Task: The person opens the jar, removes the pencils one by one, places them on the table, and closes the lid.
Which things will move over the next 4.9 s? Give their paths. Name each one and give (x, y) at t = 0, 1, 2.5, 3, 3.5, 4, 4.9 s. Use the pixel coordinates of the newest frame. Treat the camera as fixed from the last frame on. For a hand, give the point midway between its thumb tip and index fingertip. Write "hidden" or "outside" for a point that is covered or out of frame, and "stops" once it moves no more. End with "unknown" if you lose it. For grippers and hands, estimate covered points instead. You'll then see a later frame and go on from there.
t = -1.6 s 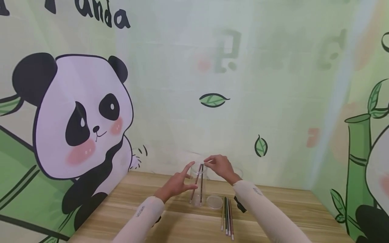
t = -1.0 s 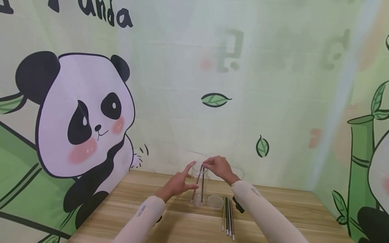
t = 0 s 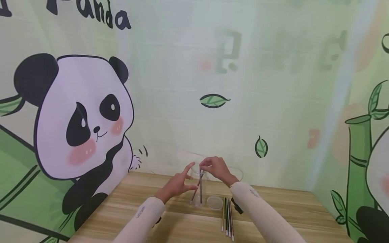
dark blue pencil: (201, 186) (201, 176) (206, 161) (209, 155) (215, 150) (223, 156) (238, 180)
right hand: (198, 163) (200, 154) (206, 139) (210, 133) (215, 127) (222, 132) (234, 155)

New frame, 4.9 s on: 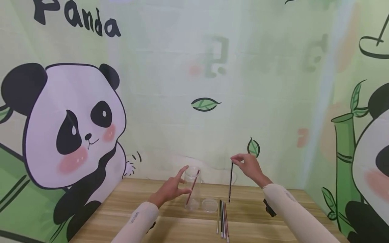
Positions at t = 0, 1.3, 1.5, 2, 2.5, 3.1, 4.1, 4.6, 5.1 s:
dark blue pencil: (231, 181) (230, 217) (229, 219) (229, 222) stops
right hand: (227, 157) (224, 188) (223, 192) (222, 195) (222, 196) (223, 188) (216, 167) (208, 163) (199, 164)

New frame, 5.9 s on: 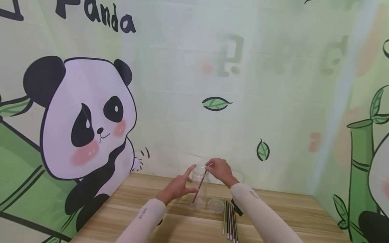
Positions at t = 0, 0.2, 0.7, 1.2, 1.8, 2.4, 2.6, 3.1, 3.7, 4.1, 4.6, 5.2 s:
red pencil: (199, 186) (199, 186) (198, 185) (197, 185) (199, 180) (204, 171) (206, 170) (212, 162) (222, 155) (233, 162) (243, 183) (242, 211)
right hand: (203, 163) (202, 163) (201, 163) (197, 164) (201, 158) (208, 150) (210, 148) (218, 141) (229, 134) (238, 140) (242, 157) (239, 181)

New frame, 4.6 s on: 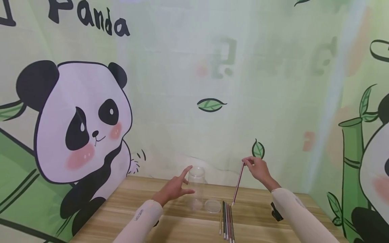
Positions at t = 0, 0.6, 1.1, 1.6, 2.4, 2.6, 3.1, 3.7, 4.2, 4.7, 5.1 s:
red pencil: (238, 183) (239, 210) (237, 219) (236, 221) stops
clear round jar lid: (212, 205) (212, 205) (212, 205) (212, 205) (212, 205) (212, 205) (212, 205) (212, 205) (212, 204) (215, 180) (213, 161)
right hand: (237, 157) (235, 181) (231, 191) (229, 193) (230, 193) (230, 190) (224, 189) (209, 196) (205, 198) (209, 177) (207, 159)

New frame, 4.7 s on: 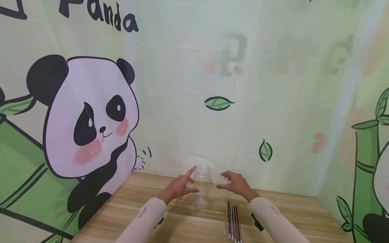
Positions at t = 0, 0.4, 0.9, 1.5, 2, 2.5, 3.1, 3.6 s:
clear round jar lid: (221, 180) (219, 161) (207, 165) (203, 168) stops
right hand: (215, 176) (213, 159) (200, 162) (198, 164) stops

